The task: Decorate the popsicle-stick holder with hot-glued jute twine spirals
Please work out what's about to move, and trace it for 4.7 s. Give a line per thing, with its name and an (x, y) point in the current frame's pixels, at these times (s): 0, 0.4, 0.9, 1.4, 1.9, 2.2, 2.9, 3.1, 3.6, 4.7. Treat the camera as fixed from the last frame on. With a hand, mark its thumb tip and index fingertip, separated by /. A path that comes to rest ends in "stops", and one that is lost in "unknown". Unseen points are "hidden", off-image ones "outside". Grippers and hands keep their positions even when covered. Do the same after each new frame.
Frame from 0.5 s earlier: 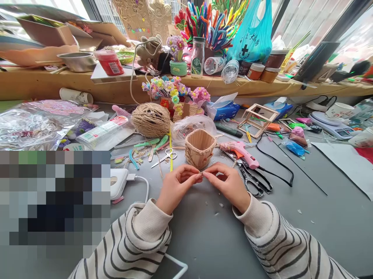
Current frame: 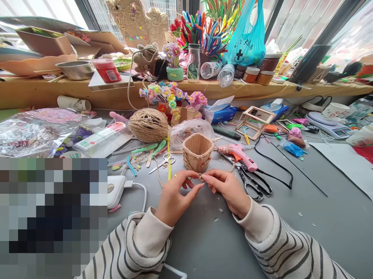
left hand: (200, 184)/(199, 178) (198, 184)/(200, 180) (199, 184)/(199, 183) (200, 185)/(199, 182) (200, 186)/(198, 185) (200, 185)/(198, 184) (200, 185)/(197, 185) (200, 185)/(198, 185) (200, 186)/(198, 185) (201, 183)/(203, 186)

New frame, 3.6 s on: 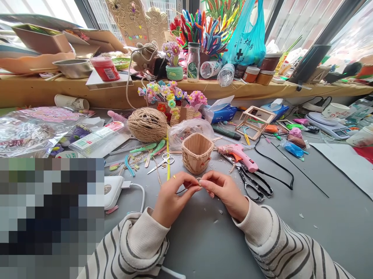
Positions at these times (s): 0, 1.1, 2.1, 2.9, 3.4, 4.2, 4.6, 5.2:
left hand: (199, 187)/(198, 186) (200, 184)/(203, 186) (198, 184)/(199, 181) (198, 182)/(197, 181) (199, 184)/(196, 178) (197, 181)/(190, 175) (197, 181)/(191, 172) (197, 180)/(191, 167)
right hand: (200, 182)/(201, 184) (204, 177)/(204, 180) (201, 181)/(202, 182) (205, 183)/(201, 177) (206, 183)/(200, 177) (206, 183)/(200, 179) (206, 183)/(200, 181) (204, 185)/(198, 183)

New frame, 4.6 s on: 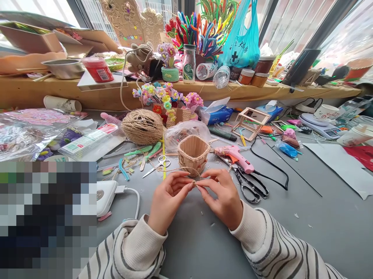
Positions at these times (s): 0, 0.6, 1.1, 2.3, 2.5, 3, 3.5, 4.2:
left hand: (193, 184)/(188, 175) (193, 183)/(187, 169) (192, 183)/(187, 172) (199, 190)/(189, 173) (201, 192)/(191, 174) (199, 191)/(192, 174) (197, 191)/(193, 175) (196, 191)/(199, 188)
right hand: (203, 186)/(197, 184) (201, 188)/(195, 186) (197, 192)/(192, 184) (197, 187)/(198, 186) (198, 186)/(198, 186) (198, 186)/(198, 186) (197, 188)/(199, 187) (198, 183)/(200, 186)

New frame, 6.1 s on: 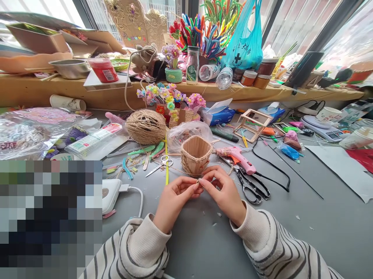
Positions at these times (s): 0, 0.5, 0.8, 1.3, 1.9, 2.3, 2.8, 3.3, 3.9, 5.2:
short piece of jute twine: (198, 181) (199, 181) (200, 185) (199, 184) (201, 184) (200, 184) (201, 184) (202, 188) (199, 189) (199, 190)
left hand: (200, 185)/(198, 184) (200, 187)/(201, 187) (200, 188)/(202, 191) (200, 187)/(200, 192) (202, 189)/(201, 192) (201, 188)/(201, 192) (203, 188)/(202, 191) (202, 189)/(201, 193) (202, 189)/(202, 197) (201, 190)/(201, 194)
right hand: (201, 180)/(202, 184) (202, 182)/(203, 184) (202, 183)/(204, 187) (202, 185)/(201, 192) (205, 183)/(202, 189) (204, 184)/(202, 191) (204, 183)/(202, 191) (202, 189)/(202, 187) (205, 193)/(197, 183) (204, 192)/(196, 183)

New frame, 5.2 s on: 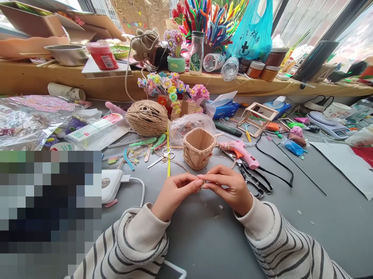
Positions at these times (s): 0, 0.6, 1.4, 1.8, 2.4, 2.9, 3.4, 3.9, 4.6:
right hand: (206, 185)/(198, 175) (203, 187)/(200, 179) (206, 186)/(200, 177) (204, 189)/(202, 182) (205, 189)/(198, 180) (206, 185)/(201, 178) (203, 191)/(201, 182) (205, 181)/(204, 185) (208, 173)/(207, 182)

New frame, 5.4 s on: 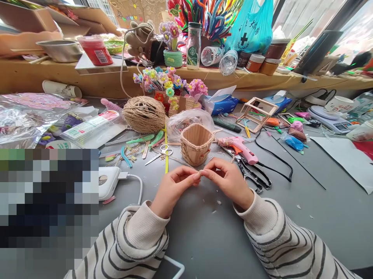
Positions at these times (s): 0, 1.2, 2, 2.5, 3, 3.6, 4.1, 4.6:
short piece of jute twine: (200, 173) (198, 170) (199, 172) (198, 171) (200, 177) (204, 184) (200, 172) (200, 171)
left hand: (201, 175)/(199, 178) (200, 176)/(194, 172) (201, 177)/(193, 170) (199, 176)/(192, 170) (203, 180)/(196, 171) (208, 186)/(201, 178) (203, 178)/(200, 177) (203, 177)/(200, 175)
right hand: (201, 172)/(204, 176) (200, 170)/(203, 173) (205, 169)/(206, 173) (204, 175)/(201, 175) (202, 177)/(205, 178) (204, 182)/(209, 186) (203, 169)/(205, 176) (203, 169)/(205, 177)

